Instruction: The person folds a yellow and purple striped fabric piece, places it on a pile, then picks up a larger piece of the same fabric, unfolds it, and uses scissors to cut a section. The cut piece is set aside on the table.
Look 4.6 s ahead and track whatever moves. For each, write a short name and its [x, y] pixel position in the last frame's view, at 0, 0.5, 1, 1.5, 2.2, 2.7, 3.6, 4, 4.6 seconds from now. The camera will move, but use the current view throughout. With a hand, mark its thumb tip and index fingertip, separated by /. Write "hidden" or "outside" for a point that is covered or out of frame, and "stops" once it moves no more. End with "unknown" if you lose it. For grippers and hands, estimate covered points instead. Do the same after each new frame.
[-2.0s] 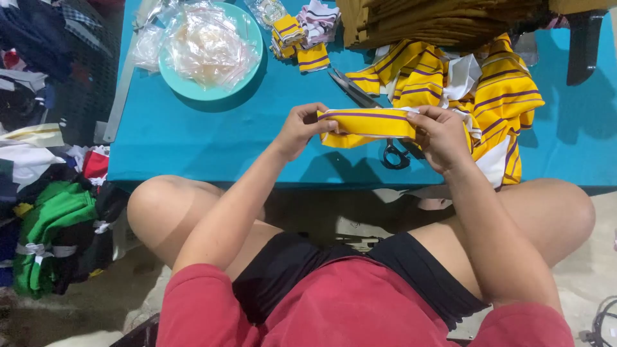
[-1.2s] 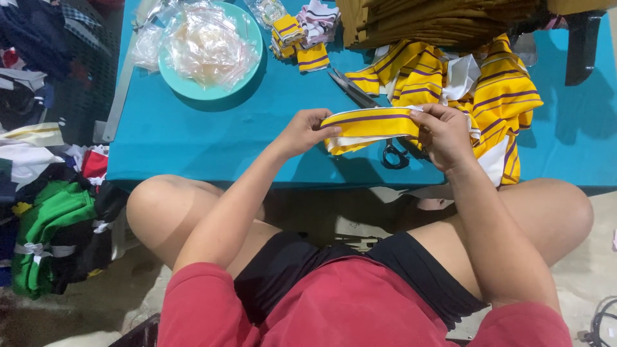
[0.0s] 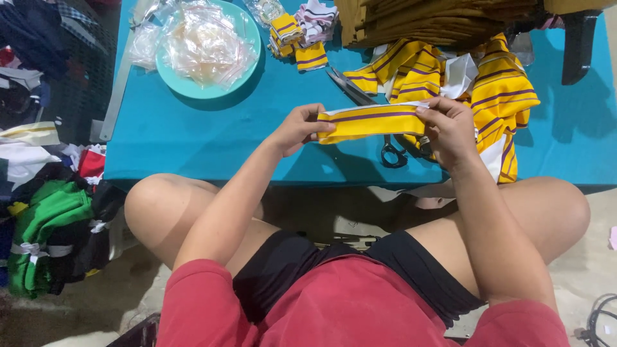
yellow strip with purple stripe: [371, 122] [355, 121] [354, 132] [353, 142] [362, 136] [354, 144] [350, 141] [355, 146] [357, 145]
left hand: [338, 127]/[328, 124] [315, 118]/[316, 102] [343, 126]/[340, 114] [351, 132]/[345, 124] [337, 121]/[329, 104] [344, 141]/[340, 121] [345, 133]/[342, 131] [352, 141]/[350, 136] [350, 141]/[355, 134]
right hand: [415, 106]/[413, 100] [396, 118]/[397, 111] [367, 125]/[370, 120] [359, 137]/[362, 127] [365, 129]/[372, 115] [370, 138]/[371, 114] [365, 139]/[367, 131] [359, 143]/[360, 134] [354, 138]/[360, 132]

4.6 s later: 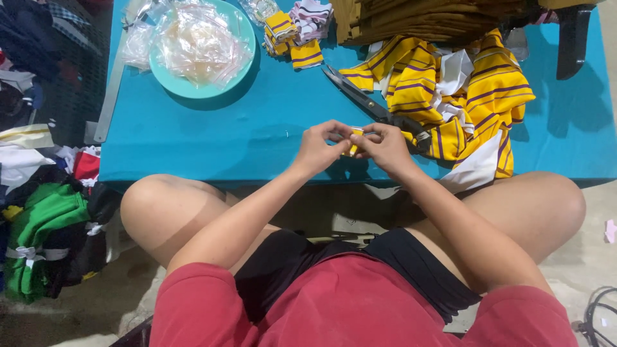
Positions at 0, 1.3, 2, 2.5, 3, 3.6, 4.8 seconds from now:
yellow strip with purple stripe: [354, 144] [316, 52] [302, 53] [306, 50] stops
large black scissors: [373, 108] [373, 108] [373, 108] [373, 108] [358, 90] [387, 77] [496, 84]
large yellow fabric with purple stripes: [460, 100] [460, 100] [460, 100] [460, 100] [460, 100] [460, 100] [439, 94]
left hand: [347, 140]/[351, 133] [314, 137]/[311, 127] [313, 140]/[311, 126] [313, 139]/[311, 126] [314, 137]/[310, 125] [313, 135]/[309, 124] [397, 75]/[391, 72]
right hand: [351, 137]/[356, 131] [322, 50]/[324, 51] [307, 49]/[309, 50] [310, 44]/[316, 35] [349, 101]/[361, 89] [375, 97]/[379, 79] [467, 77]/[469, 65]

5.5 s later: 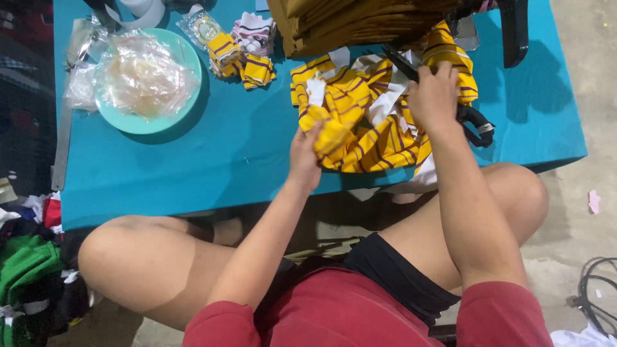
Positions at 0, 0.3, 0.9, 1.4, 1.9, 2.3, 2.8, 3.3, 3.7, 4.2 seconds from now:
yellow strip with purple stripe: [307, 77] [307, 77] [314, 75] [306, 73] [301, 148] [302, 171] [286, 137] [265, 140] [300, 156] [301, 164]
large black scissors: [436, 93] [434, 117] stops
large yellow fabric with purple stripes: [371, 118] [392, 117] [417, 100] [397, 116] [379, 122] stops
left hand: [319, 122]/[319, 115] [389, 168]/[381, 143] [320, 99]/[305, 65] [305, 78]/[293, 79] [295, 152]/[306, 141] [298, 172]/[303, 160] [225, 133]/[228, 127] [309, 175]/[304, 124] [299, 147]/[307, 150] [298, 180]/[296, 171]
right hand: [409, 83]/[418, 72] [346, 111]/[348, 110] [479, 38]/[484, 39] [403, 70]/[419, 52] [292, 145]/[289, 126] [299, 175]/[305, 164] [382, 101]/[380, 84] [333, 141]/[342, 136] [352, 120]/[358, 92] [363, 108]/[375, 56]

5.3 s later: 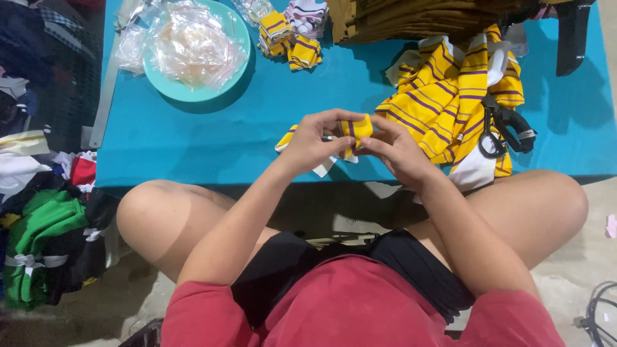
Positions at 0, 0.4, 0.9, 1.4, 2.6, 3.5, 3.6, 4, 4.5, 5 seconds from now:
yellow strip with purple stripe: [355, 131] [357, 125] [344, 150] [353, 130] [343, 142] [287, 118] [293, 122] [293, 121] [296, 118] [298, 117]
left hand: [354, 139]/[364, 112] [357, 126]/[342, 102] [340, 128]/[349, 120] [353, 141]/[342, 103] [338, 129]/[348, 123] [337, 150]/[349, 131] [365, 181]/[373, 172] [357, 145]/[357, 142] [334, 139]/[346, 132] [340, 128]/[344, 123]
right hand: [360, 142]/[351, 118] [358, 150]/[354, 107] [347, 167]/[337, 131] [351, 165]/[346, 110] [331, 162]/[332, 159] [362, 138]/[367, 125] [366, 135]/[371, 123] [375, 142]/[370, 119] [379, 156]/[367, 119] [392, 116]/[387, 109]

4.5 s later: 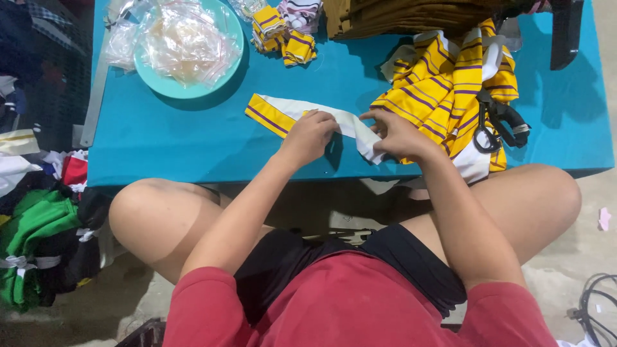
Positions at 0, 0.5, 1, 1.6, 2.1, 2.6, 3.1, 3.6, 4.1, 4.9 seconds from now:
yellow strip with purple stripe: [289, 115] [291, 113] [288, 115] [290, 116] [290, 117] [291, 119] [394, 104] [408, 95] [325, 102] [322, 115]
left hand: [328, 135]/[340, 128] [333, 123]/[337, 119] [336, 133]/[340, 118] [347, 120]/[352, 118] [348, 117]/[344, 120] [354, 134]/[355, 116] [337, 126]/[336, 126] [295, 121]/[293, 123] [236, 105]/[227, 84] [250, 96]/[244, 76]
right hand: [372, 151]/[360, 115] [385, 111]/[380, 104] [375, 122]/[378, 107] [356, 119]/[352, 115] [351, 124]/[344, 129] [355, 136]/[352, 135] [492, 63]/[486, 64] [545, 71]/[534, 69] [420, 93]/[421, 92] [397, 95]/[400, 91]

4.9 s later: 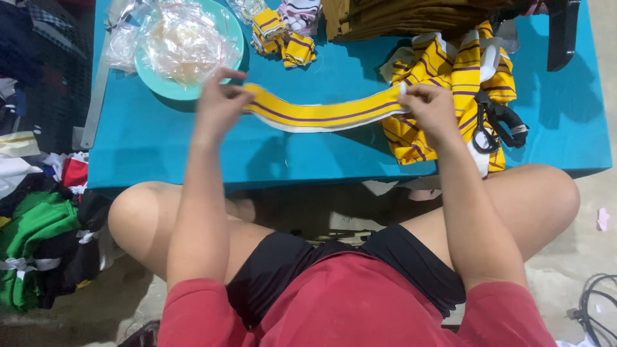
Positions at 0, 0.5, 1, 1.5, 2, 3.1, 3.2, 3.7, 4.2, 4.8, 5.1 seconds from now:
yellow strip with purple stripe: [323, 116] [337, 124] [334, 119] [351, 130] [357, 124] [373, 103] [371, 101] [367, 105] [361, 113] [357, 121] [350, 115]
left hand: [251, 97]/[245, 78] [340, 123]/[336, 103] [339, 126]/[337, 102] [336, 137]/[336, 138] [333, 136]/[334, 121] [333, 119]/[333, 108] [328, 114]/[330, 104] [327, 114]/[329, 113] [332, 125]/[332, 121] [328, 133]/[321, 128] [305, 119]/[308, 118]
right hand: [397, 96]/[399, 92] [345, 122]/[348, 115] [341, 123]/[344, 122] [374, 113]/[369, 114] [389, 92]/[383, 94] [421, 76]/[414, 78] [420, 77]/[414, 79] [404, 91]/[400, 94] [406, 84]/[399, 85] [392, 96]/[390, 95] [388, 98]/[387, 97]

